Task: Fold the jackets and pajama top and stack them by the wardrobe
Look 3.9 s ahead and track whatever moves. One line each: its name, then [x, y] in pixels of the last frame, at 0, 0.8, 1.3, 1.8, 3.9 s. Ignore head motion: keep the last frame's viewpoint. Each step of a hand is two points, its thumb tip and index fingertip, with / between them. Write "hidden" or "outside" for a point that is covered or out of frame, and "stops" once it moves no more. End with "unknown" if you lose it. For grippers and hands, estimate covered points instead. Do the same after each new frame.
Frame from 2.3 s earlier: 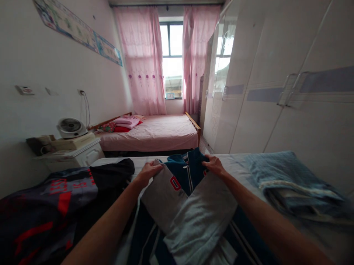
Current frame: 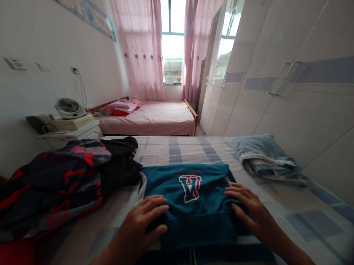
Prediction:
teal and grey varsity jacket: [191, 206] [206, 214] [189, 209] [191, 203] [219, 179]
left hand: [165, 226]/[170, 206] [176, 238]/[182, 238] [141, 208]/[136, 201] [151, 201]/[152, 193] [197, 185]/[189, 175]
right hand: [232, 204]/[224, 193] [251, 210]/[245, 206] [215, 193]/[214, 176] [187, 175]/[187, 162] unknown

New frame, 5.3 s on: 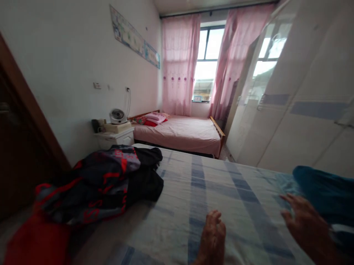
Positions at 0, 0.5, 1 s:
left hand: [222, 221]/[223, 214] [225, 227]/[226, 217] [123, 171]/[119, 161]

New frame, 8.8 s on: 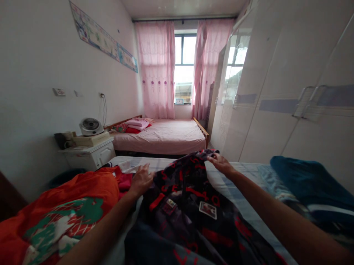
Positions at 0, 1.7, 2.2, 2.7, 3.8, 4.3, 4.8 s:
black jacket with red print: hidden hidden [208, 233] [204, 225] hidden [203, 229] [204, 233]

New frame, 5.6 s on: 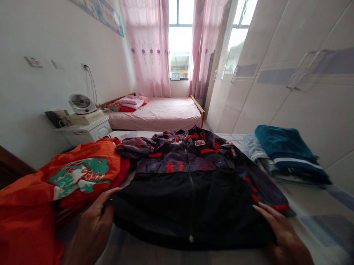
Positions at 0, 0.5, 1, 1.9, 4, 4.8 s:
black jacket with red print: [191, 180] [192, 182] [188, 180] [184, 165] [194, 175] [185, 173]
left hand: [114, 200]/[121, 190] [104, 236]/[116, 226] [135, 197]/[138, 189] [144, 152]/[150, 144] [201, 200]/[211, 190] [185, 175]/[187, 168]

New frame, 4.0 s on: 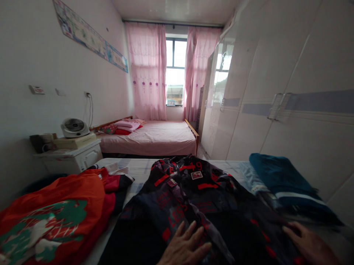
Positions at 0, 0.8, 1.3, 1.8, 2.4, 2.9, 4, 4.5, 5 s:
black jacket with red print: [191, 213] [181, 216] [194, 207] [180, 206] [182, 203] [182, 198] [181, 191] [178, 188] [179, 188]
left hand: [202, 260]/[213, 242] [180, 223]/[183, 210] [205, 148]/[211, 137] [156, 218]/[160, 204] [206, 171]/[205, 170] [209, 163]/[207, 161] [184, 207]/[186, 195] [185, 206]/[185, 196] [184, 206]/[187, 200]
right hand: [285, 218]/[286, 222] [230, 195]/[226, 194] [198, 197]/[195, 185] [208, 198]/[203, 195] [223, 194]/[214, 189] [227, 200]/[217, 195] [202, 156]/[201, 158] [188, 153]/[190, 156] [186, 157]/[186, 157]

